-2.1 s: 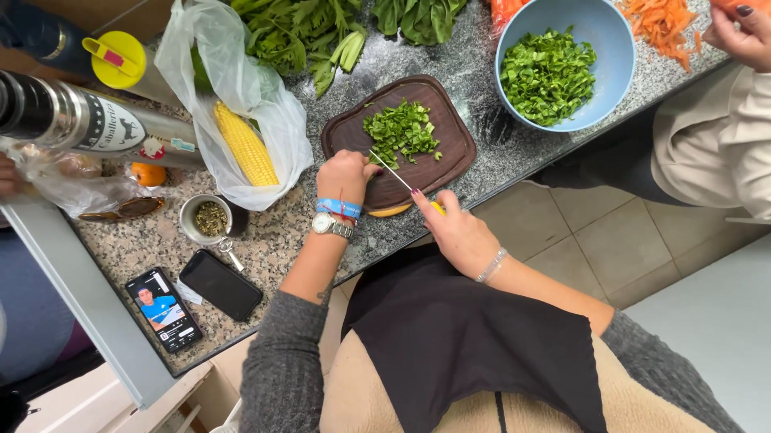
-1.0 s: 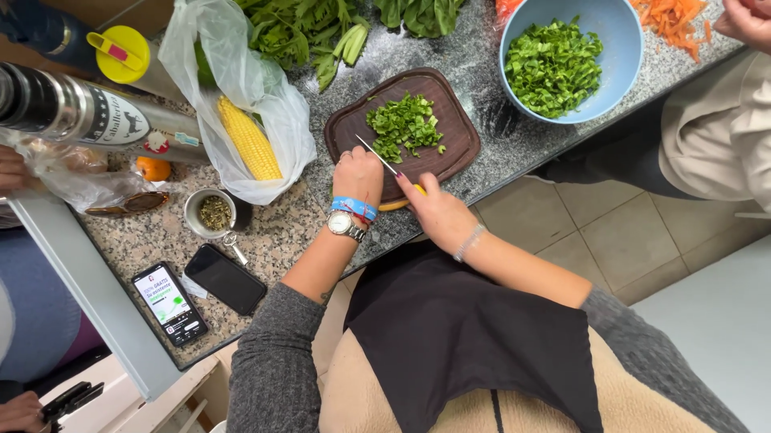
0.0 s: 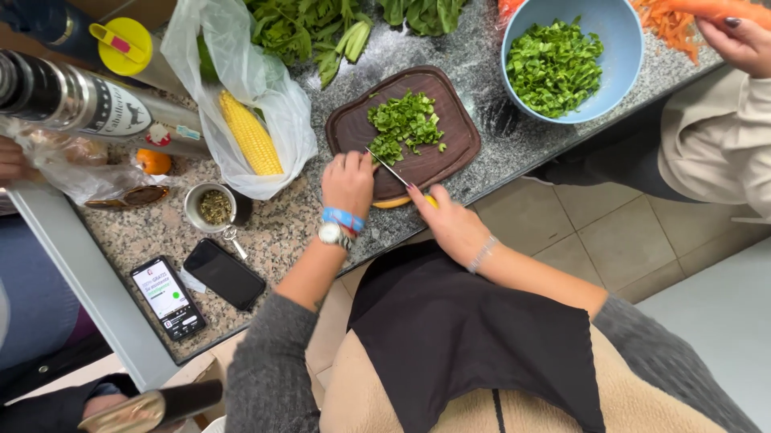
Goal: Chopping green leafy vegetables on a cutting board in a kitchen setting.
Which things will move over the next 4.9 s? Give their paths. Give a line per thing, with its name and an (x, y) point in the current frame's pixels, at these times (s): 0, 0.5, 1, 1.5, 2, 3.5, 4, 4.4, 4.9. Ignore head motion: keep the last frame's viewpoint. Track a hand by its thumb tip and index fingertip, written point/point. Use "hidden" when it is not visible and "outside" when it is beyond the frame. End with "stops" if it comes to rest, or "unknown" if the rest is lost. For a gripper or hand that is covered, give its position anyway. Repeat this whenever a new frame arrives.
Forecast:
yellow-handled knife: (411, 189) (401, 188) (419, 196) (416, 192) (430, 202) (411, 205) (390, 187) (422, 207) (401, 200)
left hand: (376, 172)/(366, 164) (371, 168)/(362, 170) (370, 185)/(364, 168) (382, 169)/(370, 170) (379, 177)/(370, 169) (371, 189)/(361, 183) (365, 175)/(355, 176) stops
right hand: (438, 220)/(414, 189) (427, 217)/(406, 186) (431, 226)/(418, 195) (435, 220)/(419, 191) (450, 236)/(433, 204) (438, 230)/(414, 204) (416, 213)/(392, 184) (446, 237)/(425, 208) (429, 223)/(404, 196)

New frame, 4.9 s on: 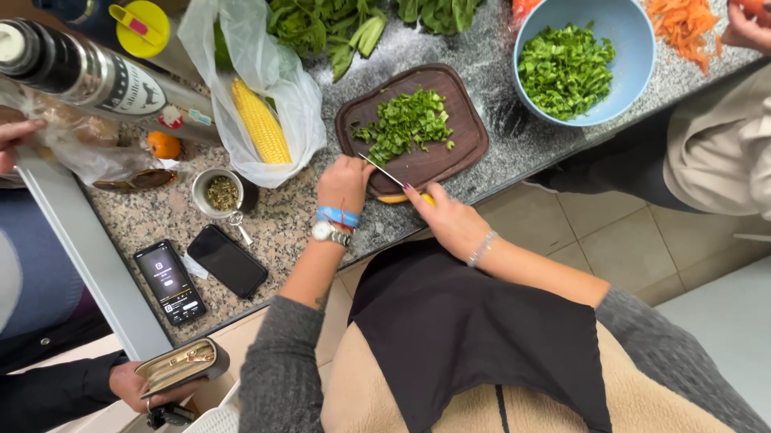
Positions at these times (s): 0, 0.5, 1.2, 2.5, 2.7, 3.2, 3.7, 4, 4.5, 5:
yellow-handled knife: (407, 188) (410, 179) (436, 204) (422, 202) (462, 193) (495, 121) (527, 132) stops
pile of chopped greens: (408, 123) (408, 123) (408, 123) (408, 123) (408, 123) (408, 123) (424, 136) (441, 133) (624, 73) hidden
left hand: (374, 167)/(362, 168) (379, 165)/(371, 165) (380, 171)/(366, 169) (373, 171)/(364, 171) (373, 169)/(368, 166) (377, 198)/(340, 121) (401, 183)/(405, 122) (413, 152)/(420, 124) (563, 78)/(583, 54) (583, 65)/(583, 66)
right hand: (434, 213)/(410, 184) (427, 208)/(414, 178) (451, 237)/(437, 204) (437, 232)/(422, 202) (476, 226)/(463, 195) (494, 156)/(490, 123) (435, 167)/(424, 109) (445, 158)/(432, 119) (607, 110)/(612, 60) (616, 98)/(620, 76)

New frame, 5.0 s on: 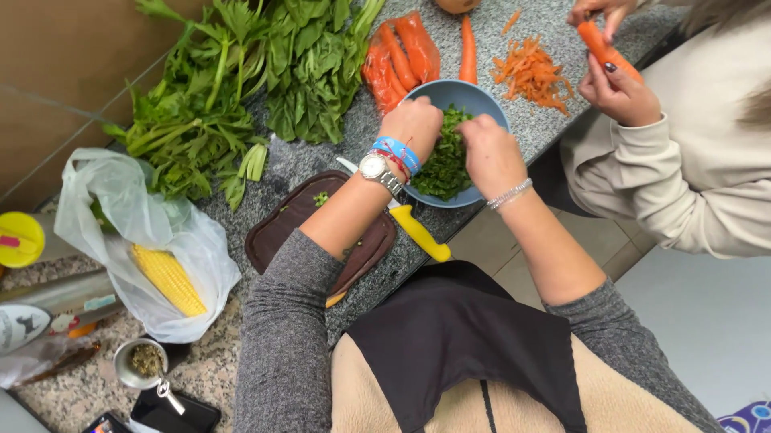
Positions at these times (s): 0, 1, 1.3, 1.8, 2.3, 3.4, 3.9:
left hand: (430, 123)/(431, 123) (412, 117)/(412, 117) (406, 115)/(403, 107) (435, 128)/(435, 115) (442, 117)/(440, 109) (318, 246)/(313, 201) (336, 225)/(327, 206)
right hand: (463, 145)/(458, 128) (424, 222)/(430, 211) (461, 180)/(463, 167) (444, 164)/(449, 120) (456, 138)/(457, 107) (357, 246)/(352, 194) (345, 230)/(337, 206)

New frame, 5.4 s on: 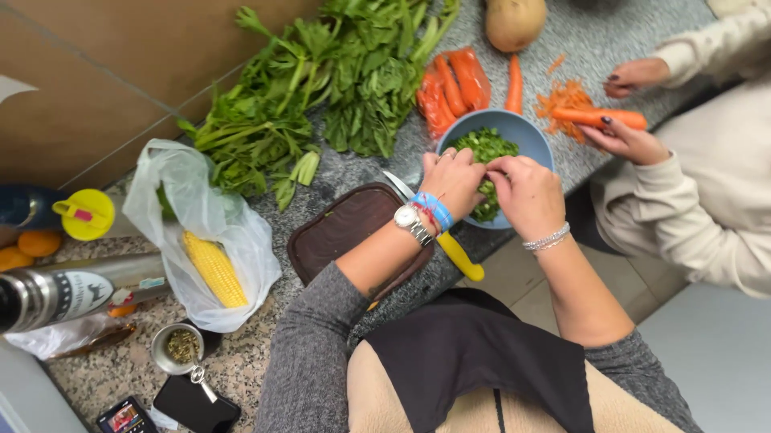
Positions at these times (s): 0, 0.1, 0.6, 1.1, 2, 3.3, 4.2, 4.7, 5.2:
bunch of leafy greens with stalks: (388, 78) (388, 78) (388, 78) (395, 73) (433, 63) (391, 154) hidden hidden outside
left hand: (480, 200)/(476, 188) (464, 193)/(462, 173) (377, 175)/(369, 163) (373, 91)/(363, 68) (352, 73)/(342, 57) (330, 1)/outside outside outside outside
right hand: (493, 171)/(492, 167) (469, 161)/(468, 155) (414, 16)/(415, 10) outside outside (426, 63)/(463, 11) outside outside outside

